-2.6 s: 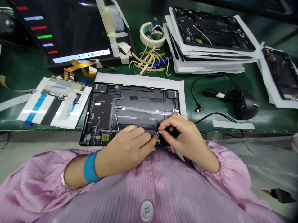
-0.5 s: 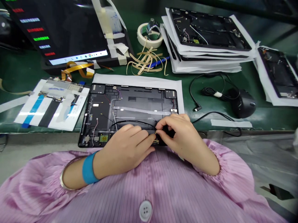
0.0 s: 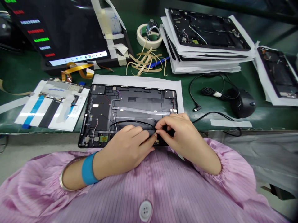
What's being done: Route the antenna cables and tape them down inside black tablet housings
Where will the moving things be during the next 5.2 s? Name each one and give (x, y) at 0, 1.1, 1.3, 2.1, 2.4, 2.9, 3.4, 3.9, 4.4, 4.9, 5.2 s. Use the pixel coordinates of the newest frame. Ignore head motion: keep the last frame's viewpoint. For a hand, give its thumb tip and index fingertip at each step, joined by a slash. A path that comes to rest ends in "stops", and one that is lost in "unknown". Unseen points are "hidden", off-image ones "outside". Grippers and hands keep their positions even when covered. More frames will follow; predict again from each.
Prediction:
thin black antenna cable: (137, 121) (138, 120) (137, 120) (149, 118) (150, 117) (151, 116) (146, 117) stops
left hand: (153, 147)/(156, 137) (153, 149)/(157, 137) (153, 149)/(156, 135) (148, 115)/(148, 118) (149, 114)/(149, 112) (149, 113)/(148, 113) (142, 113)/(143, 114) stops
right hand: (161, 130)/(159, 132) (166, 128)/(160, 130) (166, 128)/(159, 129) (167, 130)/(161, 118) (166, 141)/(158, 134) (165, 138)/(158, 129) (163, 134)/(156, 123) (163, 132)/(155, 120) (161, 132)/(152, 118) (160, 131)/(152, 117) (159, 131)/(149, 118)

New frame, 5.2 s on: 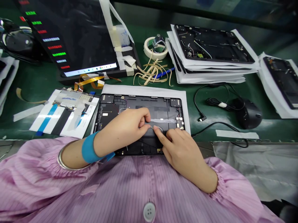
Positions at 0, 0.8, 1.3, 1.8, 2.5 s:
thin black antenna cable: (151, 127) (138, 126) (137, 125) (133, 125) (129, 125)
left hand: (148, 125)/(147, 123) (129, 124)/(130, 120) (128, 124)/(131, 120) (127, 124)/(131, 120) (123, 123)/(127, 118)
right hand: (164, 141)/(155, 128) (160, 140)/(150, 126) (158, 140)/(147, 127) (151, 139)/(139, 126) (146, 138)/(134, 125)

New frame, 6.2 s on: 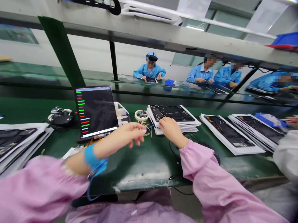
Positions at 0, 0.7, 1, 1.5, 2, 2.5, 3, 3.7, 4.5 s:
black tablet housing with white sheet: (172, 113) (176, 110) (185, 115) (137, 175) (131, 174) stops
left hand: (147, 132)/(145, 129) (170, 103)/(170, 105) (155, 119)/(159, 113) (94, 190)/(97, 173) (112, 136)/(111, 135) (112, 159)/(116, 161) (112, 161)/(116, 162) (116, 147)/(122, 145) (158, 163)/(161, 166)

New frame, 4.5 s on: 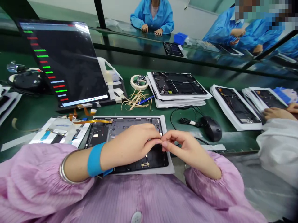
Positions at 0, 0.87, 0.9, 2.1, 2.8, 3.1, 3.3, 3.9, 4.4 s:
tan tape backing strip: hidden (148, 132) (142, 130) hidden hidden hidden hidden hidden hidden
flat black ribbon cable: (163, 141) (171, 149) (171, 148) (146, 139) (145, 139) (146, 138) (145, 138) (144, 139) (142, 139)
left hand: (158, 140)/(162, 143) (136, 123)/(136, 128) (134, 122)/(134, 126) (138, 138)/(141, 134) (136, 136)/(134, 139) (136, 134)/(133, 138) (134, 134)/(133, 137) (137, 136)/(134, 135) (135, 137)/(133, 134)
right hand: (162, 142)/(162, 146) (186, 158)/(190, 165) (190, 158)/(194, 165) (147, 158)/(145, 153) (142, 188)/(127, 183) (164, 147)/(159, 139) (159, 148)/(155, 138) (161, 149)/(154, 139) (159, 150)/(148, 138)

